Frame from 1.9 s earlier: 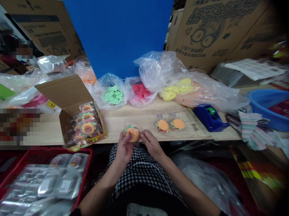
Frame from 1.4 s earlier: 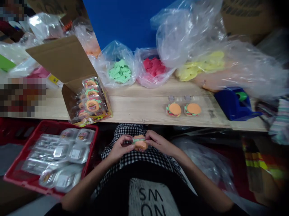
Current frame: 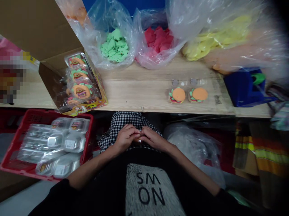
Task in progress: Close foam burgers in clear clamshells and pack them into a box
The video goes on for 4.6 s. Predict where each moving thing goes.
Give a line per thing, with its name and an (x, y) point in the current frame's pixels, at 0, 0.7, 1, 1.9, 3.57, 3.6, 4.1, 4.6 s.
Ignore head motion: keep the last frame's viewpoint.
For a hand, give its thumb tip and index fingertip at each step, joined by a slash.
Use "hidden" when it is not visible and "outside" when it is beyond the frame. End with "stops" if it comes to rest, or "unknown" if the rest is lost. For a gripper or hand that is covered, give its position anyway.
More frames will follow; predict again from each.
foam burger in clear clamshell: (139, 139) (138, 136) (137, 134) (111, 121) (55, 69) stops
foam burger in clear clamshell: (177, 95) (177, 95) (177, 95) (177, 95) (177, 95) (177, 95) (154, 93) (152, 92)
left hand: (139, 135)/(141, 135) (138, 134)/(138, 127) (132, 132)/(131, 131) (110, 131)/(107, 106) (173, 73)/(172, 69) (173, 74)/(173, 70) (136, 85)/(137, 72) (139, 86)/(146, 74)
right hand: (141, 138)/(143, 140) (144, 134)/(146, 137) (145, 135)/(147, 137) (136, 122)/(135, 124) (182, 105)/(177, 104) (183, 105)/(177, 103) (157, 99)/(166, 88) (150, 97)/(154, 91)

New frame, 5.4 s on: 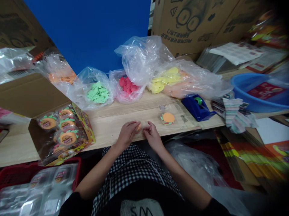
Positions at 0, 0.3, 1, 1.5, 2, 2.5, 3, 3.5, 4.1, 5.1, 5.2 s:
foam burger in clear clamshell: (138, 128) (135, 125) (128, 147) (132, 174) (133, 166) (131, 174) (133, 178) (137, 180) (137, 180) (134, 179) (134, 175)
left hand: (137, 130)/(141, 123) (137, 127)/(133, 119) (132, 155)/(126, 138) (135, 186)/(133, 165) (132, 172)/(128, 160) (129, 178)/(130, 166) (129, 172)/(131, 171) (135, 175)/(136, 176) (136, 175)/(135, 174) (128, 173)/(130, 173) (129, 173)/(130, 166)
right hand: (144, 130)/(147, 122) (144, 124)/(144, 126) (135, 144)/(138, 147) (130, 172)/(134, 174) (138, 161)/(142, 166) (132, 169)/(137, 172) (136, 175)/(141, 179) (137, 180)/(140, 183) (135, 180)/(140, 180) (136, 174)/(141, 178) (138, 169)/(142, 173)

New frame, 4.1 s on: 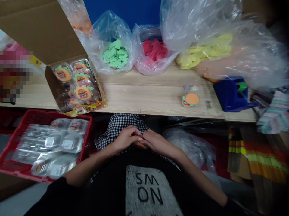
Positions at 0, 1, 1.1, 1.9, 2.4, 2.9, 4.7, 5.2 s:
foam burger in clear clamshell: (140, 143) (137, 142) (138, 139) (137, 139) (139, 141) (141, 142) (144, 118) (144, 109)
left hand: (142, 139)/(141, 138) (134, 135)/(135, 136) (136, 136)/(137, 132) (135, 139)/(135, 133) (138, 136)/(139, 137) (141, 137)/(141, 139) (136, 108)/(146, 116) (145, 107)/(145, 103)
right hand: (140, 142)/(144, 144) (142, 138)/(146, 142) (145, 135)/(147, 139) (141, 138)/(145, 141) (143, 142)/(147, 145) (141, 142)/(145, 145) (156, 114)/(157, 121) (228, 96)/(230, 93)

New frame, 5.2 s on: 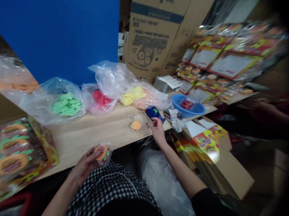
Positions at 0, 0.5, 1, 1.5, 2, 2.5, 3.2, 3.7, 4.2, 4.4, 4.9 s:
foam burger in clear clamshell: (103, 154) (104, 151) (106, 148) (107, 154) (102, 155) (95, 158) outside outside outside outside outside
foam burger in clear clamshell: (136, 125) (136, 125) (136, 125) (136, 125) (136, 125) (136, 125) (136, 125) (136, 125) (136, 126) (135, 126) (108, 139)
left hand: (102, 152)/(103, 147) (105, 151)/(103, 145) (104, 151)/(102, 144) (107, 158)/(104, 147) (99, 162)/(95, 152) (88, 171)/(83, 158) outside outside outside (58, 157)/(61, 146) (94, 133)/(90, 130)
right hand: (150, 124)/(151, 121) (161, 117)/(164, 118) (165, 125)/(167, 127) (118, 146)/(122, 148) (107, 146)/(110, 145) (95, 153)/(100, 155) (78, 165)/(84, 169) (106, 151)/(109, 147) (133, 130)/(145, 120) (130, 132)/(141, 121) (107, 151)/(110, 130)

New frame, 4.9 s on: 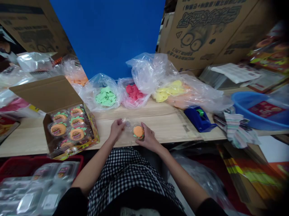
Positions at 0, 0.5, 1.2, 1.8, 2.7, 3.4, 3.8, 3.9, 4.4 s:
foam burger in clear clamshell: (138, 131) (137, 131) (140, 133) (137, 133) (134, 174) (132, 177) (124, 173) (122, 166) (133, 173)
left hand: (126, 123)/(122, 120) (125, 127)/(124, 122) (139, 135)/(143, 130) (140, 135)/(134, 128) (133, 180)/(132, 165) (128, 170)/(126, 172) (125, 184)/(126, 169) (125, 169)/(123, 156) (128, 170)/(128, 165)
right hand: (137, 142)/(142, 123) (135, 136)/(140, 124) (141, 140)/(147, 124) (145, 129)/(146, 134) (137, 172)/(141, 176) (133, 172)/(138, 175) (125, 168)/(128, 172) (127, 162)/(129, 164) (133, 167)/(137, 170)

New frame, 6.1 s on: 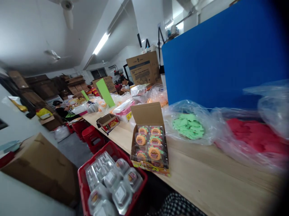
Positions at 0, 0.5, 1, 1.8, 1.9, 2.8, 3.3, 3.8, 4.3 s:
foam burger in clear clamshell: hidden hidden outside outside outside (254, 206) (259, 202) (226, 187) (208, 181)

